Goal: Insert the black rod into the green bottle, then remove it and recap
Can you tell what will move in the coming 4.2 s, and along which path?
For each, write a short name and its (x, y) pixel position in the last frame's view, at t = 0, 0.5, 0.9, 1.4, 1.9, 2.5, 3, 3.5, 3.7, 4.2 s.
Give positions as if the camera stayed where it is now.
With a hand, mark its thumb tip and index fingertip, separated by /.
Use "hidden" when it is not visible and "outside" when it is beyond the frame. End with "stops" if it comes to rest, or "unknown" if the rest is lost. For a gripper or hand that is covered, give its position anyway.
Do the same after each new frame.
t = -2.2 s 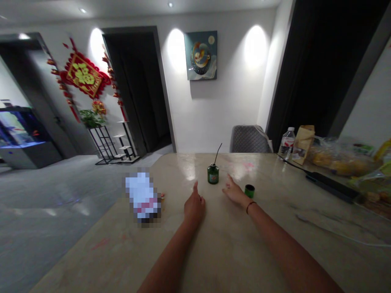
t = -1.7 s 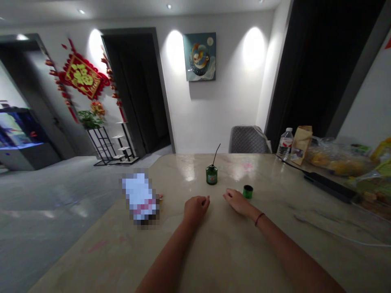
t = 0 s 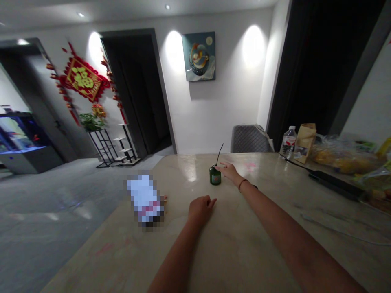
green glass bottle: (215, 177) (215, 177) (215, 177) (215, 177) (215, 177) (215, 177) (215, 177) (215, 177) (214, 179) (214, 196)
thin black rod: (219, 155) (218, 151) (235, 144) (238, 193) (242, 204) stops
short white stick: hidden hidden (223, 161) (239, 204) (240, 209) stops
green bottle cap: (253, 192) (253, 192) (253, 192) (253, 192) (253, 192) (245, 187) (220, 160) (213, 164) (213, 166) (214, 182)
left hand: (215, 199)/(210, 206) (214, 200)/(210, 207) (214, 199)/(210, 206) (213, 199)/(210, 206) (213, 199)/(211, 206) (213, 199)/(211, 206) (212, 199)/(210, 206) (212, 200)/(210, 206) (212, 199)/(210, 204) (219, 205)/(210, 191)
right hand: (216, 166)/(218, 163) (214, 158)/(215, 160) (229, 148)/(227, 149) (235, 191)/(236, 193) (237, 196)/(236, 194) (244, 186)/(245, 184) (217, 163)/(219, 159) (213, 169)/(214, 164) (213, 172)/(214, 167) (215, 192)/(212, 183)

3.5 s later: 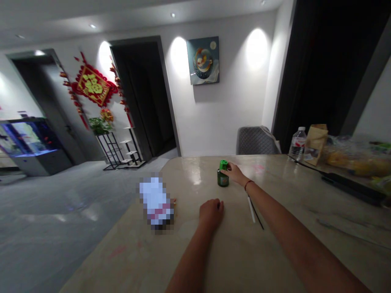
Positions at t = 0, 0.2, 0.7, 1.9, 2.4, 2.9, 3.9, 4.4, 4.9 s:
green glass bottle: (223, 178) (223, 181) (225, 199) (226, 197) (225, 197) (225, 197) (225, 192) (224, 190) (225, 182)
green bottle cap: (224, 165) (224, 167) (229, 184) (228, 183) (227, 184) (229, 184) (225, 179) (224, 177) (225, 169)
left hand: (222, 203)/(220, 209) (222, 202)/(220, 207) (230, 208)/(220, 193) (231, 207)/(221, 195) (231, 207)/(221, 194) (231, 206)/(221, 194) (217, 202)/(216, 200) (215, 202)/(215, 201) (218, 204)/(218, 210)
right hand: (221, 171)/(222, 166) (222, 174)/(222, 168) (226, 194)/(222, 185) (236, 176)/(231, 169) (234, 179)/(229, 174) (228, 190)/(224, 176) unknown

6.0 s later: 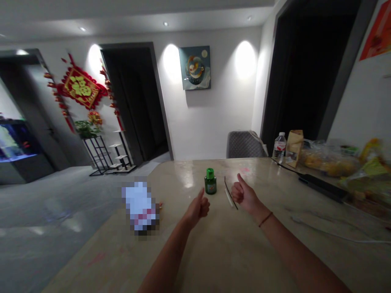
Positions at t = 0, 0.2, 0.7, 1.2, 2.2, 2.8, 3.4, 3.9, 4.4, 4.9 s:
green glass bottle: (211, 186) (211, 186) (211, 186) (211, 186) (210, 194) (211, 202) (210, 203) (213, 203) (210, 203) (208, 201)
green bottle cap: (210, 173) (210, 173) (210, 173) (210, 173) (210, 181) (210, 190) stops
left hand: (205, 189)/(201, 206) (192, 188)/(196, 209) (191, 189)/(190, 207) (194, 196)/(194, 194) (197, 199)/(198, 199) (220, 210)/(205, 189) unknown
right hand: (238, 175)/(243, 192) (243, 178)/(244, 200) (231, 185)/(236, 207) (220, 181)/(222, 184) (206, 188)/(209, 182) (208, 200)/(207, 194) (204, 196)/(213, 190) (211, 197)/(207, 186) stops

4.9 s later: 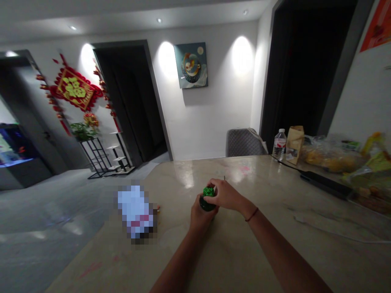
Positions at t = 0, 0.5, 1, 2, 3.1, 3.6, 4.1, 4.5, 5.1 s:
green bottle cap: (209, 192) (210, 197) (211, 198) (209, 198) (211, 199) (210, 199) (221, 189) (233, 191) (244, 203)
left hand: (218, 205)/(209, 196) (211, 215)/(206, 201) (213, 217)/(208, 203) stops
right hand: (207, 198)/(207, 191) (210, 187)/(213, 189) (208, 196)/(215, 195) (211, 199)/(211, 186) (209, 203)/(208, 184) (210, 202)/(209, 190) (222, 194)/(218, 181) (235, 196)/(230, 189) (243, 201)/(243, 198)

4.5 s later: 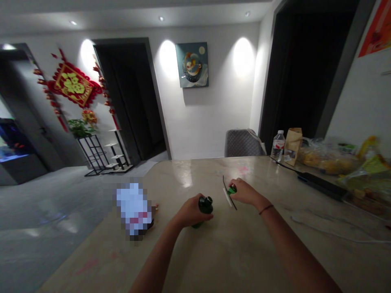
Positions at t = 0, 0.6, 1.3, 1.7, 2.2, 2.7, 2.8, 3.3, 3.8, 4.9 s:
short white stick: (227, 197) (227, 197) (227, 197) (226, 195) (221, 197) (214, 186) (215, 186) (209, 193) (206, 198) (206, 199)
green bottle cap: (232, 190) (243, 202) (244, 204) (246, 199) stops
right hand: (233, 195)/(229, 188) (241, 201)/(241, 197) (245, 195)/(242, 188) (229, 204)/(230, 200) (231, 202)/(230, 198) (224, 178)/(224, 178) (226, 177)/(225, 177) (217, 185)/(217, 185) (212, 199)/(212, 198) (232, 200)/(229, 199)

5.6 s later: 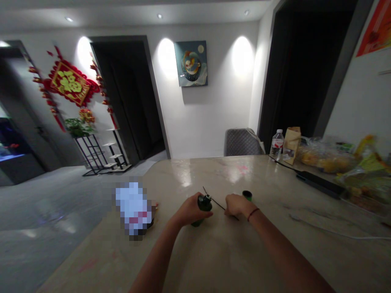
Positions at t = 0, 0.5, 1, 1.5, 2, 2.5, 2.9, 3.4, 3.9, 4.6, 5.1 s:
thin black rod: (219, 205) (223, 185) (227, 173) (229, 179) (231, 180) (214, 190) (211, 189) (213, 187) (207, 182) (202, 181) (208, 182)
left hand: (211, 215)/(206, 202) (211, 215)/(207, 200) (211, 215)/(206, 201) (211, 215)/(206, 202) (211, 215)/(206, 202) (211, 215)/(206, 201) (211, 215)/(206, 202) (211, 214)/(205, 202) (211, 204)/(203, 196) (207, 203)/(199, 191) (208, 206)/(202, 191)
right hand: (228, 213)/(228, 210) (225, 184)/(225, 184) (250, 158)/(247, 162) (254, 158)/(251, 162) (253, 160)/(250, 162) (225, 171)/(224, 175) (217, 177)/(217, 180) (216, 190)/(213, 190) (220, 204)/(212, 198) (207, 216)/(205, 199) (207, 216)/(204, 200)

